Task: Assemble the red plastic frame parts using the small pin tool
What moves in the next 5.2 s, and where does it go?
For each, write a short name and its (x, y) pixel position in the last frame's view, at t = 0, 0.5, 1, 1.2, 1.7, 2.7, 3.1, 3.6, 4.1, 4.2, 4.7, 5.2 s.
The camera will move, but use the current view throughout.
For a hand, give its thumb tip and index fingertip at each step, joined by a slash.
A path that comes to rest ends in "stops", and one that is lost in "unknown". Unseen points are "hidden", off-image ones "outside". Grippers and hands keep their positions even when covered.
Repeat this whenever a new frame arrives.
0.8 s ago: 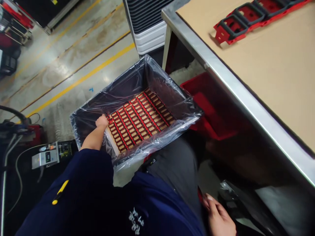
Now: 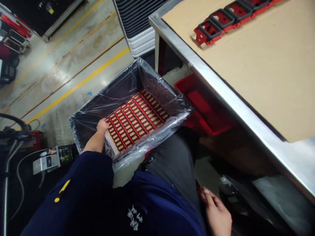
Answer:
red and black plastic frame part: (108, 122) (163, 148) outside hidden hidden hidden outside hidden hidden hidden hidden hidden
left hand: (109, 122)/(106, 121) (174, 138)/(168, 139) unknown
right hand: (205, 189)/(203, 191) (201, 210)/(196, 198) outside outside unknown

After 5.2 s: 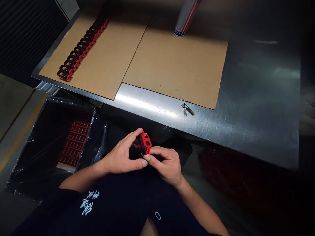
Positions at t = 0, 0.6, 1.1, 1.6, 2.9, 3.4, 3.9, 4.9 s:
red and black plastic frame part: (145, 143) (146, 146) (149, 149) (148, 148) (151, 155) (149, 153) (151, 146) (143, 149)
left hand: (146, 162)/(142, 129) (148, 158)/(148, 130) (148, 158)/(153, 134) (148, 160)/(152, 133) (151, 168)/(148, 143) (149, 173)/(142, 129) (148, 164)/(149, 135) (142, 162)/(144, 136)
right hand: (144, 155)/(144, 155) (144, 155)/(143, 157) (152, 154)/(144, 157) (154, 153)/(147, 153) (152, 155)/(147, 148) (155, 148)/(148, 148) (148, 152)/(147, 151) (184, 111)/(190, 111)

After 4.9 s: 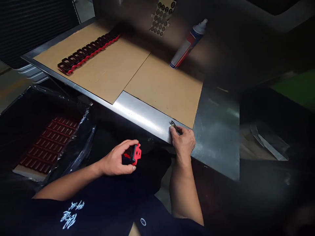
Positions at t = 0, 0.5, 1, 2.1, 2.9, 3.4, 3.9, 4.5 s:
red and black plastic frame part: (136, 155) (140, 161) (142, 164) (140, 165) (132, 152) (132, 154) (136, 157) (136, 157)
small metal nail clipper: (176, 127) (150, 166) (151, 171) (147, 172) (164, 132) (165, 123) stops
left hand: (134, 167)/(139, 143) (133, 172)/(147, 147) (137, 173)/(150, 149) (136, 180)/(149, 151) (132, 168)/(133, 136) (133, 169)/(135, 140) (135, 171)/(140, 144) (136, 173)/(139, 143)
right hand: (172, 126)/(176, 127) (151, 171)/(152, 167) (144, 178)/(146, 178) (141, 177)/(141, 177) (160, 135)/(163, 137) (165, 130)/(166, 130) (141, 161)/(137, 157) (140, 168)/(133, 161)

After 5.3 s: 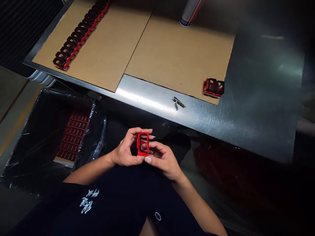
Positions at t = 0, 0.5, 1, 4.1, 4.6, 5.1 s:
red and black plastic frame part: (143, 144) (142, 140) (130, 144) hidden hidden hidden
pair of red and black plastic frame parts: (214, 87) (214, 87) (214, 87) (213, 85) (165, 118) (157, 152)
left hand: (146, 161)/(143, 131) (141, 157)/(139, 130) (127, 149)/(124, 142) unknown
right hand: (145, 159)/(143, 147) (146, 150)/(145, 141) (135, 148)/(132, 140) (203, 89)/(211, 85) (161, 126)/(159, 122) (149, 167)/(159, 133)

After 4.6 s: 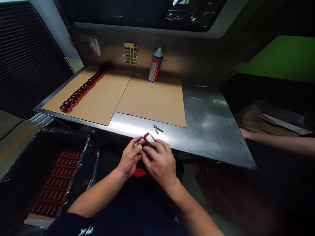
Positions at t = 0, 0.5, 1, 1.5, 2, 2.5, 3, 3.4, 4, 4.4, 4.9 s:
pair of red and black plastic frame parts: (146, 141) (144, 168) (148, 164) (146, 165) (144, 167) (142, 168) (139, 168) (138, 167) (139, 169) (140, 168) (134, 166)
left hand: (142, 146)/(140, 140) (144, 166)/(149, 168) (135, 155)/(136, 158) (142, 165)/(144, 167) (140, 173)/(143, 167) (140, 177)/(141, 167) (139, 179)/(141, 165) (139, 180)/(140, 163) (138, 183)/(142, 165) (135, 179)/(143, 164) (138, 182)/(135, 155)
right hand: (145, 149)/(144, 145) (140, 188)/(144, 154) (141, 175)/(145, 151) (139, 179)/(143, 153) (138, 180)/(142, 154) (136, 181)/(139, 155) (137, 181)/(137, 155) (146, 174)/(143, 165) (146, 171)/(142, 178) (141, 175)/(138, 179) (136, 180)/(135, 180)

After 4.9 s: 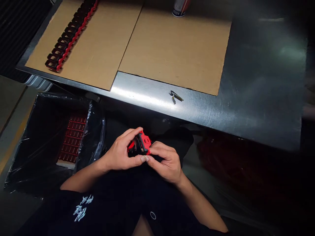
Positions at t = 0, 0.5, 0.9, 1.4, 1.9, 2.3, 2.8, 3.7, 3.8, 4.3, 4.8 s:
small metal nail clipper: (176, 96) (176, 96) (176, 96) (176, 96) (176, 96) (176, 96) (176, 96) (170, 124) (156, 154) (157, 171) (156, 168)
pair of red and black plastic frame parts: (143, 144) (145, 147) (143, 148) (145, 149) (146, 147) (148, 149) (147, 153) (139, 152) (141, 152) (147, 160) (147, 158)
left hand: (146, 157)/(144, 129) (148, 160)/(147, 128) (147, 160)/(146, 130) (146, 159)/(148, 133) (146, 155)/(144, 135) (147, 161)/(146, 141) (147, 167)/(151, 138) (143, 168)/(141, 137) (144, 169)/(143, 138) (147, 173)/(150, 143) (147, 171)/(151, 142)
right hand: (144, 156)/(143, 155) (143, 156)/(141, 157) (146, 155)/(142, 155) (147, 154)/(145, 147) (145, 154)/(146, 150) (154, 154)/(149, 149) (150, 148)/(146, 149) (171, 128)/(172, 121) (163, 157)/(159, 149) (154, 175)/(150, 176) (153, 174)/(149, 173)

